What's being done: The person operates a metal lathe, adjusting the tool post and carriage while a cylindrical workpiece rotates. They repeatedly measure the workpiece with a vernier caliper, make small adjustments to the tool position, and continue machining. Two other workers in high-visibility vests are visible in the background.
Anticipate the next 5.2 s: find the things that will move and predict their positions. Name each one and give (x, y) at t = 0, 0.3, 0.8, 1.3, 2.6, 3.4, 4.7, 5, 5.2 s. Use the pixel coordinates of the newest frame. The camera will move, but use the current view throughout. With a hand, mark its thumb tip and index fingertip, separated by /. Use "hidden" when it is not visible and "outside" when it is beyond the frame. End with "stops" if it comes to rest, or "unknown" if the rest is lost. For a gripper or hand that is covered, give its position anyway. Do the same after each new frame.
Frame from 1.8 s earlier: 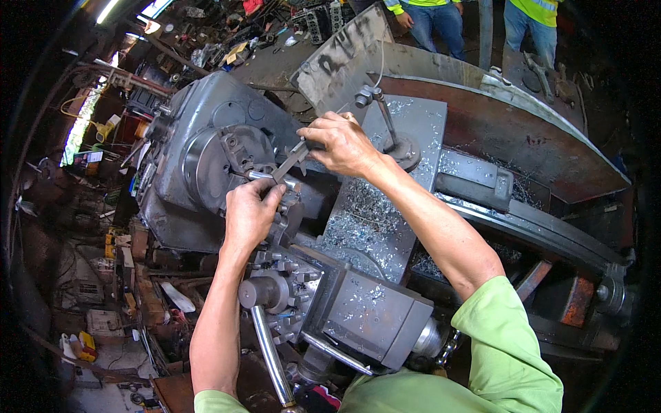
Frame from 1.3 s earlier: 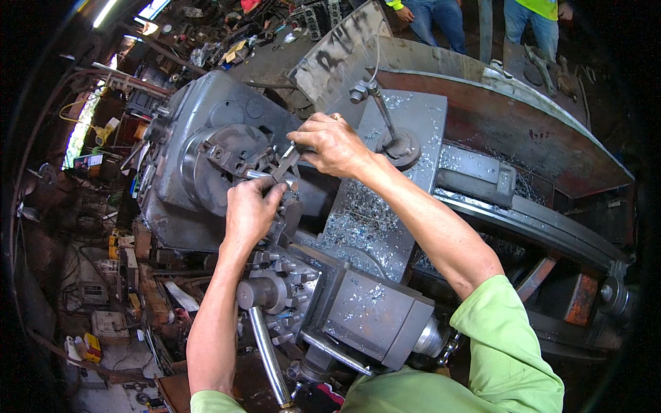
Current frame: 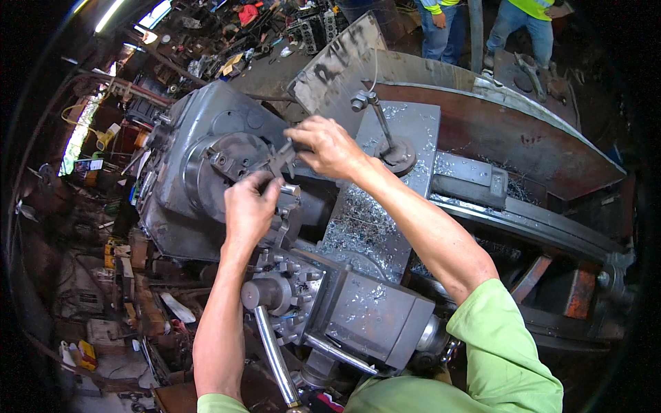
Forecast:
steel vernier caliper: (287, 154) (261, 183) (515, 279) (520, 281) (518, 275) hidden (518, 267) stops
left hand: (278, 180)/(271, 176) (214, 250)/(219, 234) (278, 274)/(286, 279) (273, 270)/(279, 275) (268, 268)/(274, 276) (265, 268)/(271, 278) unknown
right hand: (302, 157)/(288, 135) (292, 193)/(284, 150) (498, 266)/(514, 246) stops

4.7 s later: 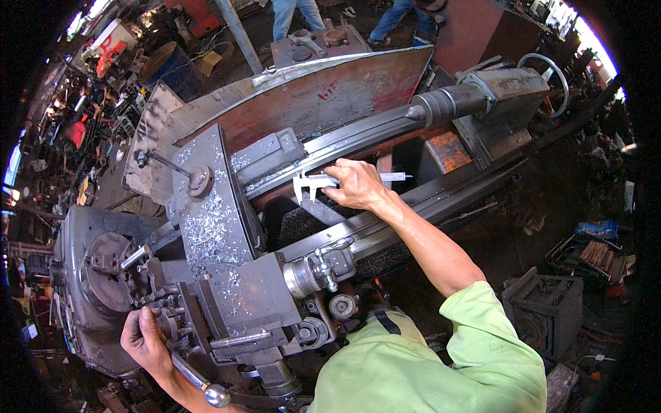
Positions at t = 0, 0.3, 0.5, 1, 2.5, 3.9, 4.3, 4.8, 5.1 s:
steel vernier caliper: (338, 180) (339, 180) (339, 180) hidden (354, 182) stops
steel carriage handwheel: hidden hidden hidden hidden (254, 372) (271, 355) stops

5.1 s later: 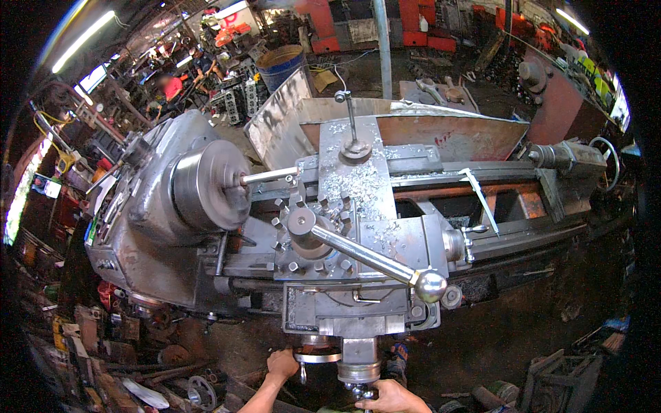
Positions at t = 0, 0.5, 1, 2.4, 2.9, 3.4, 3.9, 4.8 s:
left hand: (293, 360)/(288, 354) (290, 358)/(286, 353) (290, 358)/(285, 351) (288, 356)/(284, 350) (287, 356)/(283, 350) (285, 353)/(282, 350) (285, 354)/(283, 349) (295, 364)/(298, 364)
right hand: (357, 405)/(358, 395) (358, 405)/(361, 396) (358, 405)/(360, 395) (358, 405)/(360, 396) (358, 405)/(360, 395) (359, 405)/(361, 396) (359, 406)/(360, 397) (364, 402)/(371, 383)

